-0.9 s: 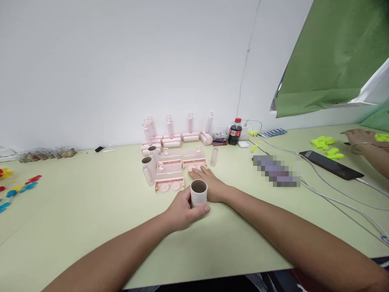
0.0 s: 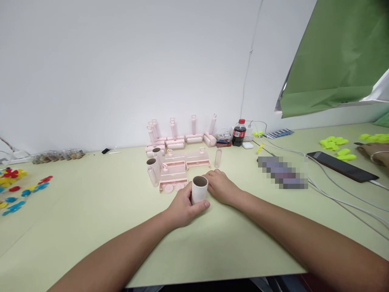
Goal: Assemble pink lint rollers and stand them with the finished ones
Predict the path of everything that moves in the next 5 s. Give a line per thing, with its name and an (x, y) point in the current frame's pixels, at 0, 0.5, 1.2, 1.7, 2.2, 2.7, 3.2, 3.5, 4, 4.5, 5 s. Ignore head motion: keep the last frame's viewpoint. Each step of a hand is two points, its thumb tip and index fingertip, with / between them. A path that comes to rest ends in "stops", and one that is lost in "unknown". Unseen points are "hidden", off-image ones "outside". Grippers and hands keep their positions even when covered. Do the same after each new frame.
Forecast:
white lint paper roll: (199, 190) (200, 190) (201, 192) (199, 188) (197, 188) (198, 186) (201, 184) (206, 194) (206, 192) (199, 185) (199, 183)
round pink end cap: hidden (209, 175) (203, 181) (200, 176) (198, 175) (200, 173) (185, 189) hidden hidden hidden hidden
round pink end cap: (219, 185) (219, 185) (219, 185) (219, 185) (219, 185) (218, 184) (219, 177) (212, 171) (213, 169) (207, 171) (206, 170)
left hand: (208, 203)/(204, 195) (209, 203)/(203, 195) (210, 205)/(204, 198) (209, 200)/(203, 195) (209, 196)/(202, 193) (207, 198)/(201, 189) (203, 192)/(195, 181) (203, 194)/(196, 186) (208, 201)/(204, 189) (204, 192)/(198, 183) (204, 191)/(198, 182)
right hand: (205, 182)/(200, 182) (211, 170)/(209, 170) (208, 184)/(206, 184) (207, 188)/(203, 168) (207, 187)/(201, 168) (217, 186)/(216, 186) (217, 180)/(217, 181) (213, 173)/(215, 174) (216, 167)/(212, 162) (211, 174)/(206, 171) (207, 184)/(203, 162)

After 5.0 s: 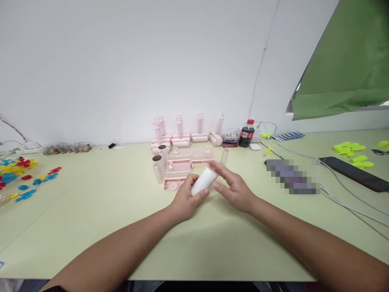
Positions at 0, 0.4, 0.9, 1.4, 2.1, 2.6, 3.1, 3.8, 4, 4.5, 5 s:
white lint paper roll: (204, 182) (203, 186) (206, 188) (207, 189) (206, 190) (204, 197) (193, 187) (193, 184) stops
pink roller frame: (202, 162) (202, 162) (214, 173) (220, 194) (214, 203) (213, 206) (204, 185) (203, 183) stops
left hand: (209, 191)/(203, 181) (209, 192)/(199, 169) (212, 196)/(207, 179) (212, 196)/(209, 182) (212, 199)/(207, 178) (210, 201)/(209, 175) (197, 181)/(190, 167) (195, 175)/(189, 162) (195, 175)/(188, 161) (196, 175)/(188, 160) (193, 175)/(189, 164)
right hand: (213, 184)/(210, 162) (217, 175)/(214, 165) (220, 168)/(217, 167) (218, 170)/(215, 167) (214, 172)/(207, 174) (214, 178)/(209, 163) (200, 199)/(195, 187) (197, 196)/(194, 190) stops

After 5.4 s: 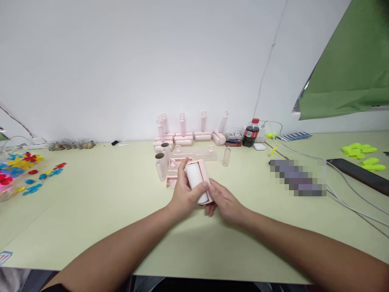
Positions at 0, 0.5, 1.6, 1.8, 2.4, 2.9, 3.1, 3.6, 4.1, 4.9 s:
white lint paper roll: (196, 182) (198, 190) (189, 181) (190, 183) (195, 188) (192, 186) (188, 182) (188, 182) (188, 184) (195, 185)
pink roller frame: (205, 179) (207, 192) (197, 183) (198, 185) (204, 188) (202, 186) (197, 181) (197, 182) (197, 183) (205, 183)
translucent pink handle: (227, 157) (227, 157) (215, 182) (214, 185) (220, 187) (225, 184) (217, 175) (218, 178) (217, 179) (226, 178)
pink hanging loop plug: (211, 148) (211, 148) (211, 148) (211, 148) (211, 148) (212, 148) (226, 151) (238, 173) (237, 176) (247, 173)
left hand: (207, 182)/(187, 160) (206, 190)/(198, 168) (196, 179)/(195, 166) (200, 181)/(197, 169) (206, 184)/(197, 171) (203, 183)/(192, 167) (197, 177)/(188, 164) (198, 178)/(189, 165) (198, 178)/(188, 165) (204, 178)/(191, 164)
right hand: (209, 183)/(201, 188) (220, 167)/(220, 155) (219, 187)/(211, 185) (221, 190)/(210, 189) (218, 177)/(212, 175) (209, 149)/(211, 149) (223, 145)/(227, 151) (235, 163)/(228, 169) (233, 165)/(218, 164) (244, 161)/(225, 165)

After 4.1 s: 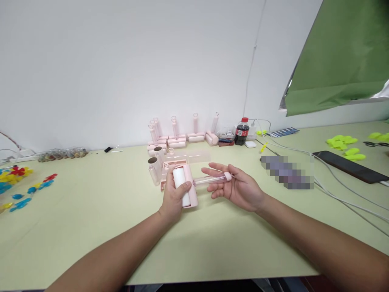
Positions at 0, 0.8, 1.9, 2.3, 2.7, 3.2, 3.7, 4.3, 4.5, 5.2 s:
white lint paper roll: (182, 187) (189, 187) (215, 152) (211, 156) hidden hidden hidden hidden hidden hidden
pink roller frame: (191, 185) (198, 185) (225, 152) (220, 156) (215, 154) (217, 163) (200, 141) stops
translucent pink handle: (210, 180) (218, 178) (247, 153) (240, 157) (232, 159) (217, 147) (197, 128) stops
pink hanging loop plug: (228, 176) (237, 172) (281, 155) (270, 158) (257, 161) (216, 136) (197, 119) stops
translucent roller cover: (199, 157) (199, 157) (204, 147) (208, 156) (209, 154) (203, 149) (200, 145) stops
left hand: (191, 180)/(182, 168) (197, 180)/(185, 167) (205, 145)/(202, 142) (211, 153)/(207, 148) (216, 163)/(214, 150) (218, 153)/(217, 149) (196, 133)/(196, 126) (197, 131)/(195, 121) (197, 122)/(191, 114) (167, 141)/(162, 137)
right hand: (225, 165)/(210, 165) (233, 161)/(216, 165) (259, 144)/(251, 149) (250, 148)/(244, 153) (241, 151)/(234, 155) (223, 164)/(223, 153) (214, 172)/(213, 165) (210, 179)/(208, 172) (210, 180)/(207, 174) (209, 184)/(207, 181)

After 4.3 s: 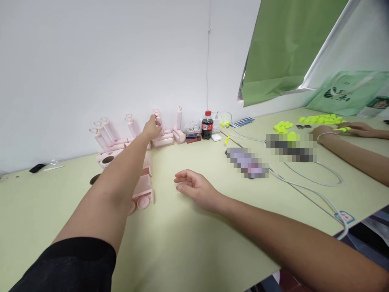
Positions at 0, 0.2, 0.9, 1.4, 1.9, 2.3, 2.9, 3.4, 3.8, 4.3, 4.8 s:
white lint paper roll: (97, 181) (97, 181) (97, 181) (104, 189) (153, 192) (185, 185) (182, 194) (183, 203) (180, 218) (178, 222) (178, 222)
round pink end cap: (143, 202) (143, 202) (143, 202) (143, 202) (143, 202) (146, 204) (148, 210) (154, 208) (160, 204) (171, 209) (172, 210)
round pink end cap: (130, 207) (130, 207) (130, 207) (130, 207) (130, 207) (130, 209) (134, 216) hidden hidden hidden hidden
left hand: (162, 130)/(159, 119) (160, 120)/(152, 111) (122, 149)/(116, 144) (114, 180)/(100, 182) (132, 173)/(129, 184) (166, 230)/(157, 211) (171, 240)/(160, 225) (150, 212)/(151, 215) (160, 206)/(164, 198) (168, 219)/(167, 211) (169, 222)/(171, 209)
right hand: (178, 188)/(175, 179) (178, 189)/(175, 181) (178, 194)/(175, 190) (178, 195)/(176, 191) (178, 203)/(172, 180) (186, 177)/(187, 175) (182, 186)/(185, 180) (178, 196)/(182, 189) (177, 222)/(175, 208) (176, 234)/(174, 217) (175, 234)/(172, 217)

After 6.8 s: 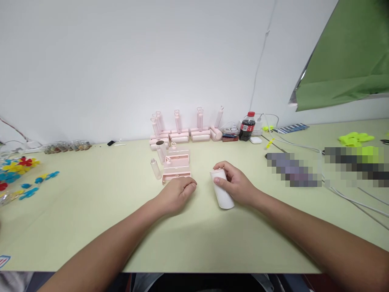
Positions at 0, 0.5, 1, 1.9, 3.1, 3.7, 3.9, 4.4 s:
white lint paper roll: (222, 189) (216, 175) (211, 180) (215, 191) (217, 176) (205, 188) (205, 190) (205, 195)
round pink end cap: (194, 183) (191, 178) (193, 176) (207, 179) (215, 190) hidden hidden hidden
pink roller frame: (176, 176) (176, 176) (176, 176) (176, 176) (188, 187) (192, 191) (194, 192) (195, 178)
left hand: (195, 184)/(197, 191) (194, 176)/(188, 183) (192, 176)/(192, 173) (197, 190)/(208, 180) (193, 183)/(191, 178) unknown
right hand: (213, 179)/(214, 172) (220, 167)/(219, 165) (216, 180)/(210, 174) (212, 191)/(208, 190) (215, 170)/(217, 163) (204, 182)/(207, 172) (204, 184)/(206, 173) (213, 176)/(205, 174)

